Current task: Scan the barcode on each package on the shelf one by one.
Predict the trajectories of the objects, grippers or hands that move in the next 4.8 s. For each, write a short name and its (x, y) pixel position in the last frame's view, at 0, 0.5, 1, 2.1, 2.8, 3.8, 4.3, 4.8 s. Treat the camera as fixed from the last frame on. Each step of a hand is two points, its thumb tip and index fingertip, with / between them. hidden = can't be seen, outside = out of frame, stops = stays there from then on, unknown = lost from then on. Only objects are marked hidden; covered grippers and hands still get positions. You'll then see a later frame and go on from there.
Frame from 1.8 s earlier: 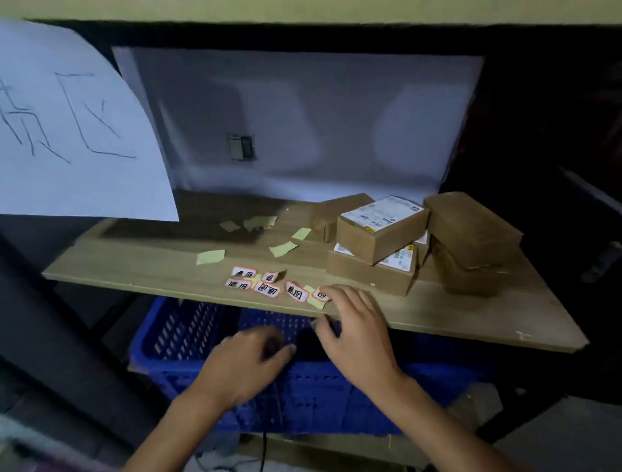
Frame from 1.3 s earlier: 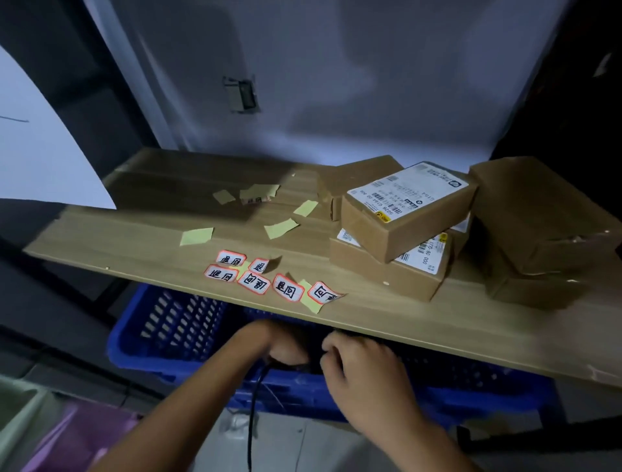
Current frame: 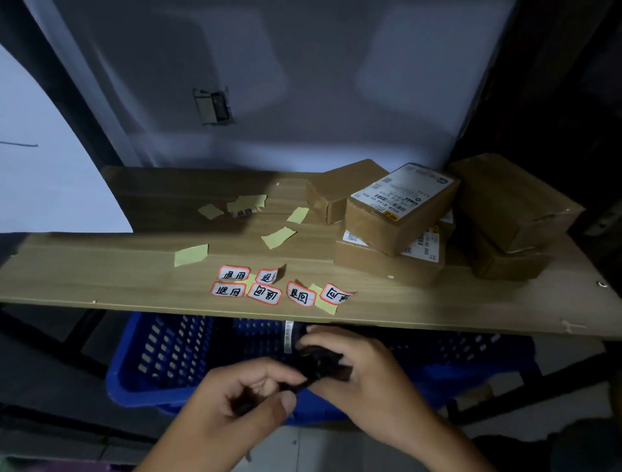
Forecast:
black handheld barcode scanner: (306, 370) (316, 364) (326, 357) (496, 322) (508, 224) (436, 201) (456, 167) (475, 147)
small cardboard package with white label: (401, 206) (401, 206) (401, 206) (401, 206) (423, 191) (337, 160) (333, 175) (343, 209)

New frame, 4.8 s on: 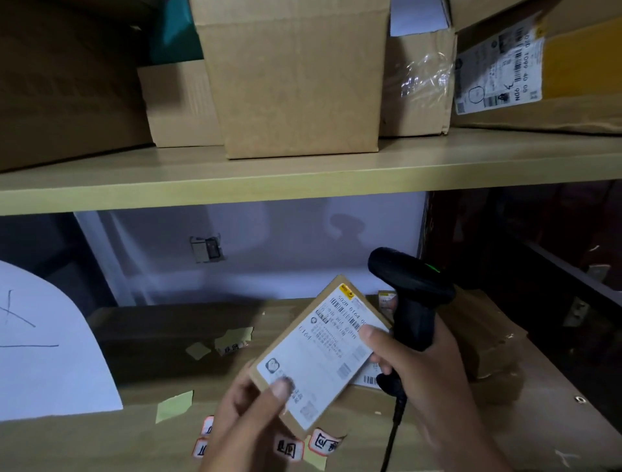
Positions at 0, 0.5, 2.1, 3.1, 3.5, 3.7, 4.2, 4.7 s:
black handheld barcode scanner: (412, 304) (374, 305) (381, 337) (424, 357) (405, 299) (382, 296) (399, 305) (372, 341)
small cardboard package with white label: (319, 354) (313, 293) (155, 320) (156, 328) stops
small cardboard package with white label: (369, 378) (369, 378) (369, 378) (357, 375) (335, 338) (325, 327) (316, 328) (313, 304)
left hand: (302, 422)/(297, 357) (320, 332)/(298, 309) (176, 299)/(167, 305) (346, 413)/(337, 331) (342, 388)/(307, 314) (353, 371)/(293, 307) (313, 339)/(302, 317) (310, 316)/(292, 296)
right hand: (361, 333)/(375, 313) (349, 319)/(349, 316) (354, 347)/(350, 347) (403, 359)/(402, 346) (369, 325)/(374, 303) (341, 321)/(353, 301) (368, 326)/(373, 301) (337, 372)/(347, 351)

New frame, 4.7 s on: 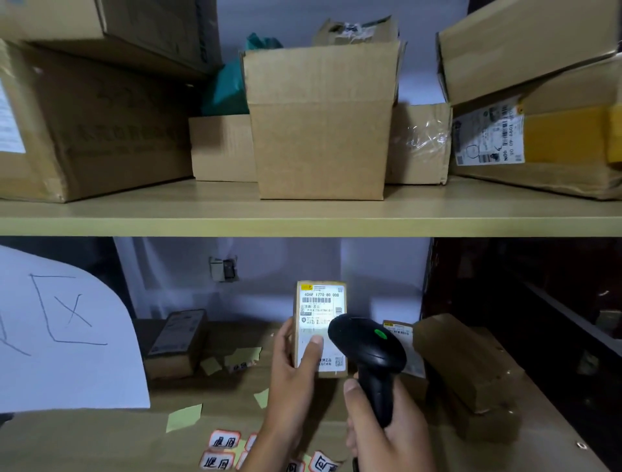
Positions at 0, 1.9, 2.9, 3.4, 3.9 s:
black handheld barcode scanner: (372, 363) (333, 391) (421, 407) (383, 360) (354, 356)
small cardboard package with white label: (321, 328) (228, 325) (214, 342) stops
small cardboard package with white label: hidden hidden (349, 336) (308, 337) (297, 336)
left hand: (317, 339)/(301, 318) (204, 323)/(197, 330) (356, 349)/(337, 313) (287, 326)/(316, 325) (274, 327)/(305, 324)
right hand: (340, 388)/(349, 371) (303, 417)/(311, 393) (397, 425)/(409, 400) (356, 381)/(355, 375) (329, 378)/(327, 380)

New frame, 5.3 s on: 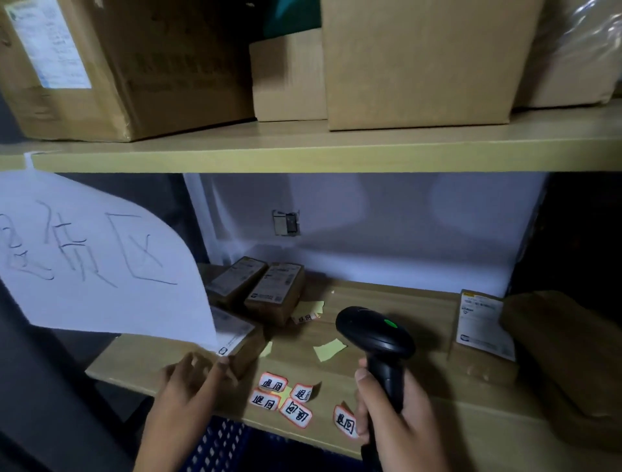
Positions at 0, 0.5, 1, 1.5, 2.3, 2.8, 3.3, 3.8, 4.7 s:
black handheld barcode scanner: (381, 355) (506, 372) (519, 366) (480, 343) (453, 330) (457, 341) (407, 346) (480, 356) outside
small cardboard package with white label: (484, 336) (484, 336) (482, 323) (422, 297) (397, 295) (354, 275) (298, 276) (244, 276) (228, 292)
small cardboard package with white label: (564, 346) (564, 346) (564, 346) (564, 346) (564, 346) (564, 346) (564, 346) (564, 346) (551, 333)
left hand: (232, 358)/(204, 357) (417, 331)/(420, 337) (478, 333)/(474, 343) (414, 318)/(394, 293) (390, 323)/(379, 296) (348, 296)/(338, 278) unknown
right hand: (353, 378)/(352, 371) (468, 380)/(478, 363) (493, 375)/(507, 350) (453, 354)/(461, 335) (421, 344)/(430, 324) (422, 353)/(427, 348) (374, 360)/(381, 351) (445, 367)/(451, 350) outside

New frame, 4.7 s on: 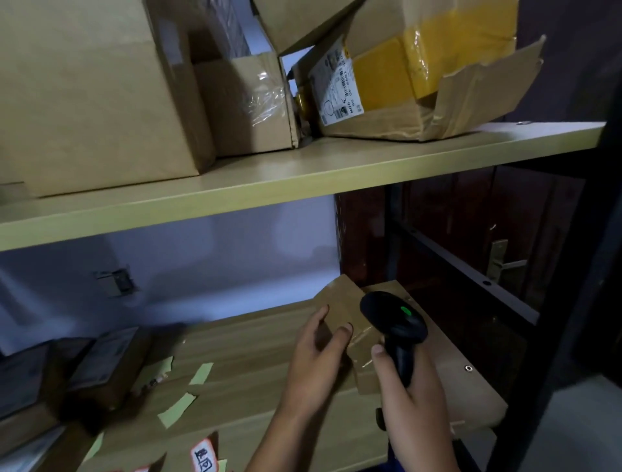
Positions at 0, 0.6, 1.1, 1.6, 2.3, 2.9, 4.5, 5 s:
black handheld barcode scanner: (398, 336) (302, 357) (249, 382) (255, 385) (267, 383) (304, 346) (240, 373) (212, 384)
small cardboard package with white label: (348, 313) (295, 328) (235, 345) (231, 369) (192, 353) (236, 404) (205, 344) (146, 366)
right hand: (374, 346)/(387, 325) (281, 385)/(293, 339) (218, 436)/(243, 362) (227, 430)/(237, 387) (231, 423)/(245, 397) (271, 370)/(277, 355) (199, 410)/(215, 382) unknown

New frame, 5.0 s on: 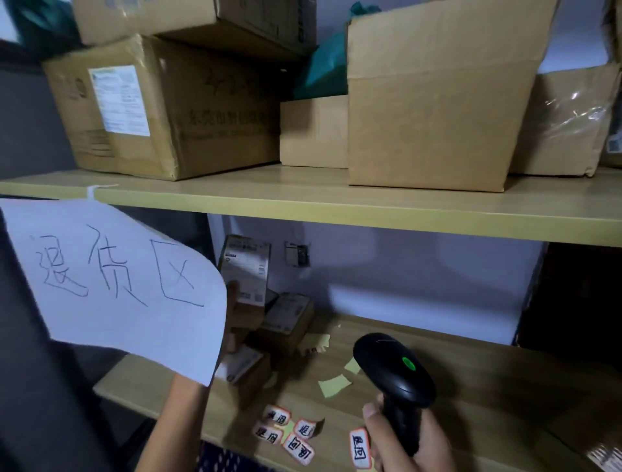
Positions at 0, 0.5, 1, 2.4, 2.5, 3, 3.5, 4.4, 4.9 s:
black handheld barcode scanner: (412, 390) (382, 387) (394, 389) outside outside (476, 398) (437, 391) (489, 398) (446, 401)
small cardboard package with white label: (327, 337) (279, 333) (287, 303) (282, 306) stops
small cardboard package with white label: (588, 438) (588, 438) (588, 438) (571, 445) (551, 428) (398, 349) (378, 355) (385, 376) (352, 353)

